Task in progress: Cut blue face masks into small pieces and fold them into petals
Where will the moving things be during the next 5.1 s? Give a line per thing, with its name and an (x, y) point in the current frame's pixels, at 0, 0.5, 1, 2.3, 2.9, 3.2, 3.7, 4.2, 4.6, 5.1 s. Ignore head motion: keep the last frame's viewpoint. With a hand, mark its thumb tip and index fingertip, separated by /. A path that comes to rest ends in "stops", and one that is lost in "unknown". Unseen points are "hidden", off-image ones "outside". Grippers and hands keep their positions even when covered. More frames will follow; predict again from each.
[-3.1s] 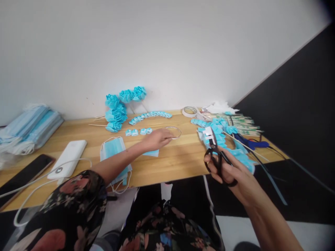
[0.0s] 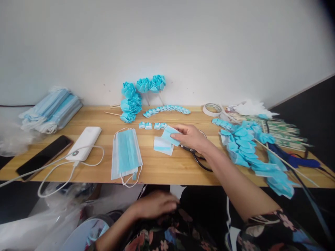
small blue-and-white mask piece: (171, 135) (164, 129) (167, 121) (168, 132) (164, 125) (165, 125) (166, 125) stops
right hand: (171, 135)/(166, 130) (167, 127)/(166, 129) (172, 128)/(168, 125) (174, 125)/(170, 124) (170, 128)/(168, 125) (171, 126)/(170, 128) (172, 126)/(171, 125) (173, 126)/(170, 123) (173, 125)/(170, 121) (171, 127)/(170, 115)

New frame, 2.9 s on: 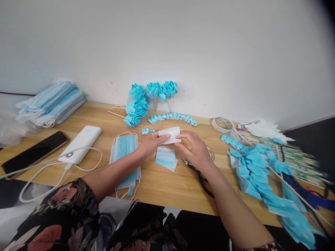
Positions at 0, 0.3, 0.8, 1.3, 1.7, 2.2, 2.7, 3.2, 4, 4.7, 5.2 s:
small blue-and-white mask piece: (170, 135) (170, 135) (171, 136) (172, 135) (172, 135) (173, 137) (176, 133) (174, 140) (177, 149) (172, 134) (169, 130)
left hand: (172, 135)/(174, 135) (172, 136)/(175, 135) (173, 137)/(177, 136) (173, 135)/(175, 135) (174, 138)/(174, 135) (174, 140)/(174, 139) (174, 139)/(176, 139) (175, 142)/(171, 150) (178, 152)/(172, 158) (171, 134)/(170, 142) (168, 130)/(168, 138)
right hand: (176, 142)/(175, 139) (178, 141)/(177, 142) (179, 140)/(178, 139) (180, 140)/(177, 136) (181, 139)/(178, 134) (177, 141)/(178, 127) (178, 139)/(178, 129) (181, 138)/(178, 138) (174, 146)/(173, 146) (186, 138)/(186, 120) (177, 139)/(167, 137)

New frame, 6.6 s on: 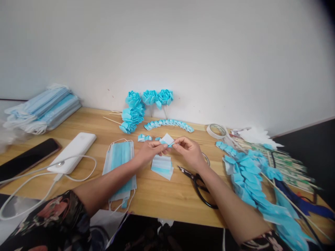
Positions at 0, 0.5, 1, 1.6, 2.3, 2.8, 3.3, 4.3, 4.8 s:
small blue-and-white mask piece: (167, 140) (168, 141) (171, 145) (170, 145) (170, 149) (167, 150) (167, 150) (168, 149) (172, 146)
left hand: (168, 145)/(169, 151) (169, 146)/(167, 151) (168, 145)/(166, 149) (169, 145)/(164, 153) (169, 147)/(164, 155) (166, 143)/(162, 154) (168, 144)/(163, 154) (168, 146)/(166, 150) (169, 148)/(168, 151)
right hand: (173, 145)/(174, 144) (172, 147)/(170, 135) (171, 148)/(168, 138) (171, 147)/(169, 143) (172, 145)/(172, 144) (174, 148)/(169, 149) (174, 149)/(169, 149) (172, 148)/(168, 142) (173, 146)/(172, 136)

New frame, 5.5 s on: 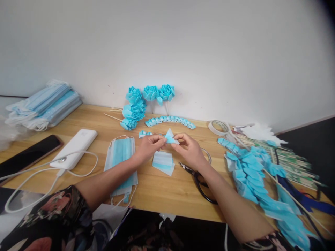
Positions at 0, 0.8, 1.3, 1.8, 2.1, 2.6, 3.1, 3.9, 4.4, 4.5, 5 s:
left hand: (168, 139)/(167, 145) (169, 140)/(167, 147) (170, 141)/(167, 149) (169, 142)/(167, 150) (170, 143)/(167, 151) (170, 144)/(167, 153) (171, 146)/(168, 152) (170, 142)/(167, 152) (169, 143)/(167, 152) (169, 144)/(166, 152) (171, 144)/(168, 151)
right hand: (172, 144)/(174, 141) (173, 144)/(175, 147) (173, 144)/(175, 146) (173, 143)/(170, 135) (173, 143)/(173, 134) (172, 143)/(173, 144) (174, 142)/(176, 144) (172, 143)/(171, 134) (172, 144)/(170, 136) (172, 144)/(171, 140) (175, 141)/(176, 144)

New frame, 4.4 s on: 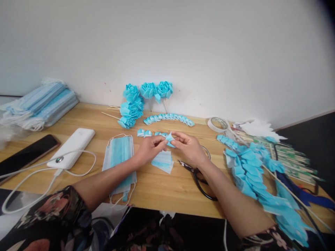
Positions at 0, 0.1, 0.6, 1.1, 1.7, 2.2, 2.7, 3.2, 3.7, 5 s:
left hand: (167, 141)/(165, 150) (167, 141)/(165, 150) (170, 142)/(166, 149) (170, 143)/(167, 147) (166, 136)/(164, 144) (170, 141)/(165, 141) (170, 142)/(167, 147) (167, 136)/(163, 143) (168, 138)/(163, 145) (168, 143)/(163, 148)
right hand: (171, 141)/(169, 133) (171, 141)/(169, 138) (173, 138)/(175, 141) (175, 137)/(175, 139) (172, 139)/(175, 143) (172, 140)/(175, 143) (171, 141)/(175, 145) (176, 140)/(169, 134) (170, 143)/(169, 144) (169, 144)/(166, 140)

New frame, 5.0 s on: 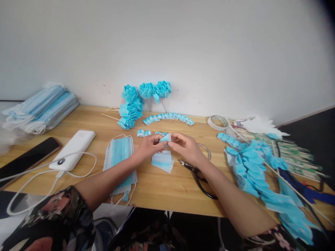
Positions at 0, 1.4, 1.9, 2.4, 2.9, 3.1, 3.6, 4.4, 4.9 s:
left hand: (168, 143)/(163, 148) (170, 145)/(165, 149) (169, 148)/(164, 152) (170, 145)/(165, 150) (170, 143)/(165, 149) (170, 141)/(165, 148) (169, 141)/(164, 148) (168, 141)/(163, 149) (167, 138)/(165, 141)
right hand: (168, 144)/(166, 140) (174, 142)/(166, 141) (171, 142)/(170, 143) (173, 142)/(165, 141) (173, 143)/(164, 139) (174, 143)/(164, 139) (173, 137)/(173, 146) (173, 137)/(174, 146) (171, 141)/(173, 145)

